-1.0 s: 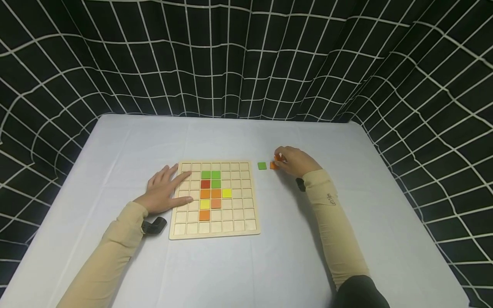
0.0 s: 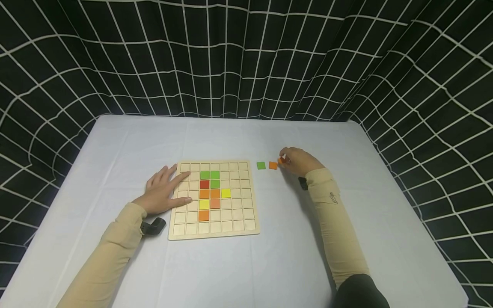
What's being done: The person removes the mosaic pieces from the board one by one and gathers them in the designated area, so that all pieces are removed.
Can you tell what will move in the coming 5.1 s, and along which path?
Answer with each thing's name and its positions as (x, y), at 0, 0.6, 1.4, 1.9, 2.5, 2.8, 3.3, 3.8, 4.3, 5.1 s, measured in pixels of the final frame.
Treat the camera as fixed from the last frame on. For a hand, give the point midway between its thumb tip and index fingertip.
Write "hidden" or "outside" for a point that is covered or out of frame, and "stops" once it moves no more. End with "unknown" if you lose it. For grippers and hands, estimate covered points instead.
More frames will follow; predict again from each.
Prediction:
right hand: (287, 161) (287, 165) (289, 167) (288, 168) (286, 164) (281, 162) (270, 163) (258, 169) (246, 179) (234, 195)

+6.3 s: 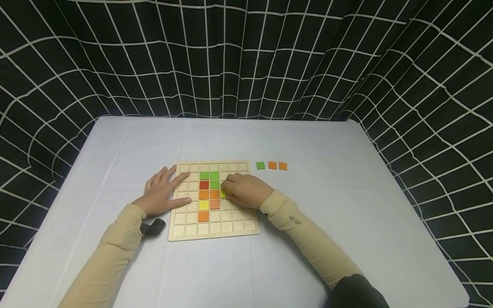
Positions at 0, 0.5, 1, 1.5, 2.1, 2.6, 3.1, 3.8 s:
yellow square tile: (224, 194) (224, 195) (225, 194) (226, 194) (227, 191) (232, 187) (236, 181) (249, 171)
right hand: (230, 193) (226, 198) (228, 196) (227, 198) (230, 195) (235, 189) (241, 184) (251, 173)

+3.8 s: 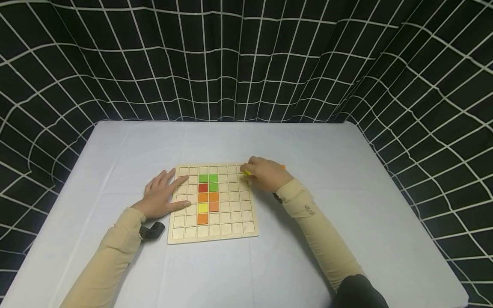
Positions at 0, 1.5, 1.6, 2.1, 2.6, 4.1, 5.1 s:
yellow square tile: (247, 173) (265, 164) (267, 163) (274, 160) (279, 160) (290, 165) (291, 168)
right hand: (249, 176) (267, 167) (269, 166) (273, 164) (280, 162) (295, 165) (296, 168)

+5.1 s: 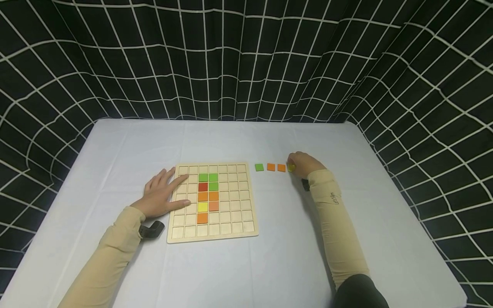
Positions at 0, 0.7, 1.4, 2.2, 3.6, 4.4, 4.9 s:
right hand: (296, 167) (295, 167) (279, 165) (254, 175) (223, 203) stops

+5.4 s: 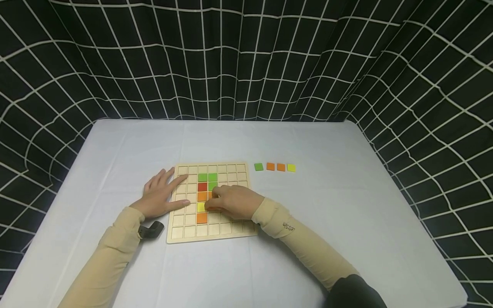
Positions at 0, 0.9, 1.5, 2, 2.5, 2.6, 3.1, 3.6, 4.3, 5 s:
pale orange square tile: (213, 208) (214, 207) (215, 208) (216, 205) (223, 195) (228, 190) (242, 176) (252, 170) (262, 172) (261, 175)
right hand: (214, 210) (215, 209) (216, 210) (218, 206) (227, 195) (230, 190) (246, 179) (256, 175) (265, 176) (264, 180)

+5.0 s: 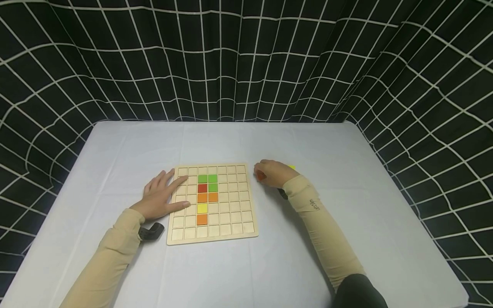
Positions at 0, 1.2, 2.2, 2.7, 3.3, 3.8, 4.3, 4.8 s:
right hand: (264, 181) (259, 177) (226, 186) (217, 195) (216, 198) (214, 200) stops

